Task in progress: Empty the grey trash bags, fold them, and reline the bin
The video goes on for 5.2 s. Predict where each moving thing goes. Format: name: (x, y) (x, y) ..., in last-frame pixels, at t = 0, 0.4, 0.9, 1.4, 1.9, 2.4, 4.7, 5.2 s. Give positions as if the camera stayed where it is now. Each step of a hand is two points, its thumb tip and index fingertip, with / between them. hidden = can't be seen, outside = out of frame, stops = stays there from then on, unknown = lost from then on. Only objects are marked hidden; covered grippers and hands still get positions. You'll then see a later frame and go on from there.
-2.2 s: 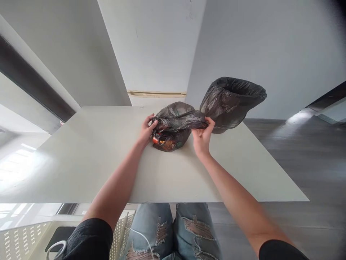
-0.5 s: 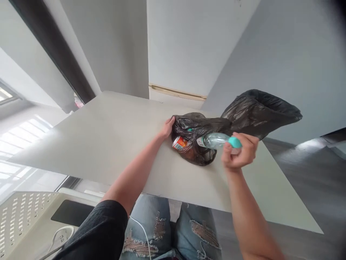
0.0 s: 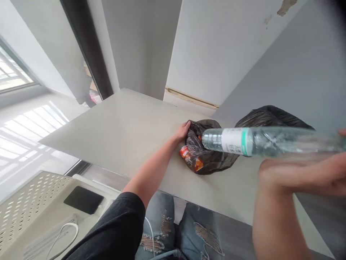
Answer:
grey plastic trash bag: (210, 150) (210, 149) (209, 148) (210, 148) (208, 148) (206, 146) (209, 149) (220, 147)
clear plastic bottle with teal cap: (171, 123) (124, 105) (109, 113) (106, 111) stops
clear plastic bottle with teal cap: hidden hidden hidden hidden hidden (202, 147) hidden (145, 108)

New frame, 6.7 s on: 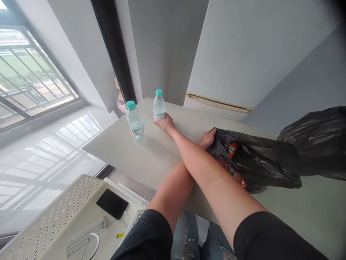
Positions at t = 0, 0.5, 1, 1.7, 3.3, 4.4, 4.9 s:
grey plastic trash bag: (251, 160) hidden hidden (240, 164) (249, 169) (238, 159) (228, 159)
orange soda can: (232, 150) (232, 150) (233, 152) (236, 154) (181, 118) (176, 113) (176, 114)
right hand: (154, 121)/(158, 116) (155, 127)/(160, 116) (238, 141)/(234, 144) (237, 158)/(228, 148) (174, 119)/(182, 112) (173, 116)/(182, 111) (314, 253)/(292, 241)

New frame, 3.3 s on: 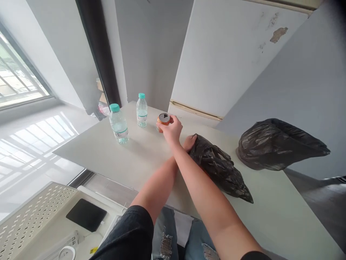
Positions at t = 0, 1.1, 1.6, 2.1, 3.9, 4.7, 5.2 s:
grey plastic trash bag: (219, 166) (210, 158) (203, 158) (203, 156) (201, 159) stops
orange soda can: (206, 170) (206, 170) (206, 170) (208, 170) (236, 146) (232, 145) (237, 147)
left hand: (199, 132)/(199, 132) (194, 129)/(194, 136) (195, 128)/(194, 134) (194, 129)/(194, 135) stops
right hand: (157, 123)/(164, 117) (156, 120)/(165, 116) (247, 216)/(238, 213) (217, 179)/(211, 167) (260, 148)/(231, 140) (256, 157)/(227, 139) (246, 150)/(232, 147)

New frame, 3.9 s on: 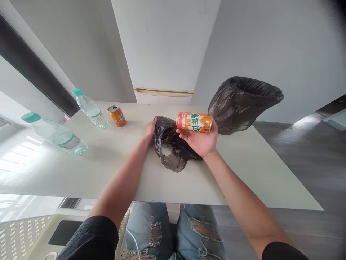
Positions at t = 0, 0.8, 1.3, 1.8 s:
orange soda can: (195, 122) (188, 123) (194, 123) (195, 135)
right hand: (213, 117)/(188, 117) (205, 129)/(184, 117) (199, 124)/(191, 124) (202, 129)/(186, 120)

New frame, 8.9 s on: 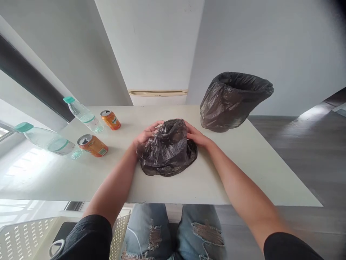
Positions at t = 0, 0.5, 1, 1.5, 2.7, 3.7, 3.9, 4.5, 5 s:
grey plastic trash bag: (168, 149) (167, 164) (174, 132) (165, 127) (163, 133) (159, 135) (164, 135) (160, 135) (163, 135)
left hand: (160, 134)/(165, 123) (167, 139)/(168, 135) (148, 116)/(164, 124) unknown
right hand: (182, 135)/(175, 122) (176, 137)/(169, 133) (193, 120)/(191, 117) (195, 120)/(197, 125) (186, 127)/(182, 129) (182, 130)/(181, 123) (182, 130)/(181, 123) (184, 127)/(181, 122) (191, 129)/(193, 128)

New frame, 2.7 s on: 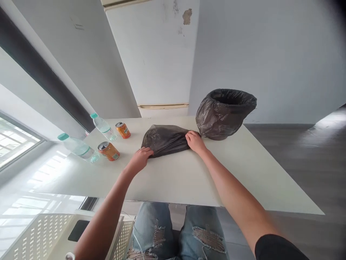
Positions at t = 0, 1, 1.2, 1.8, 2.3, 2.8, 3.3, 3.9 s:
grey plastic trash bag: (167, 140) (163, 142) (167, 142) (164, 143) (167, 142) (169, 140) (169, 139) (178, 139)
left hand: (147, 157)/(154, 158) (180, 137)/(180, 131) (168, 136)/(167, 130) (143, 136)/(139, 133) (145, 138)/(142, 138) (148, 136)/(149, 131) (150, 135)/(150, 132) (172, 142)/(172, 135)
right hand: (187, 135)/(184, 137) (184, 138)/(183, 132) (184, 138)/(183, 132) (185, 135)/(182, 130) (192, 137)/(194, 136) (191, 132)/(194, 122) (187, 132)/(195, 120) (198, 130)/(200, 123)

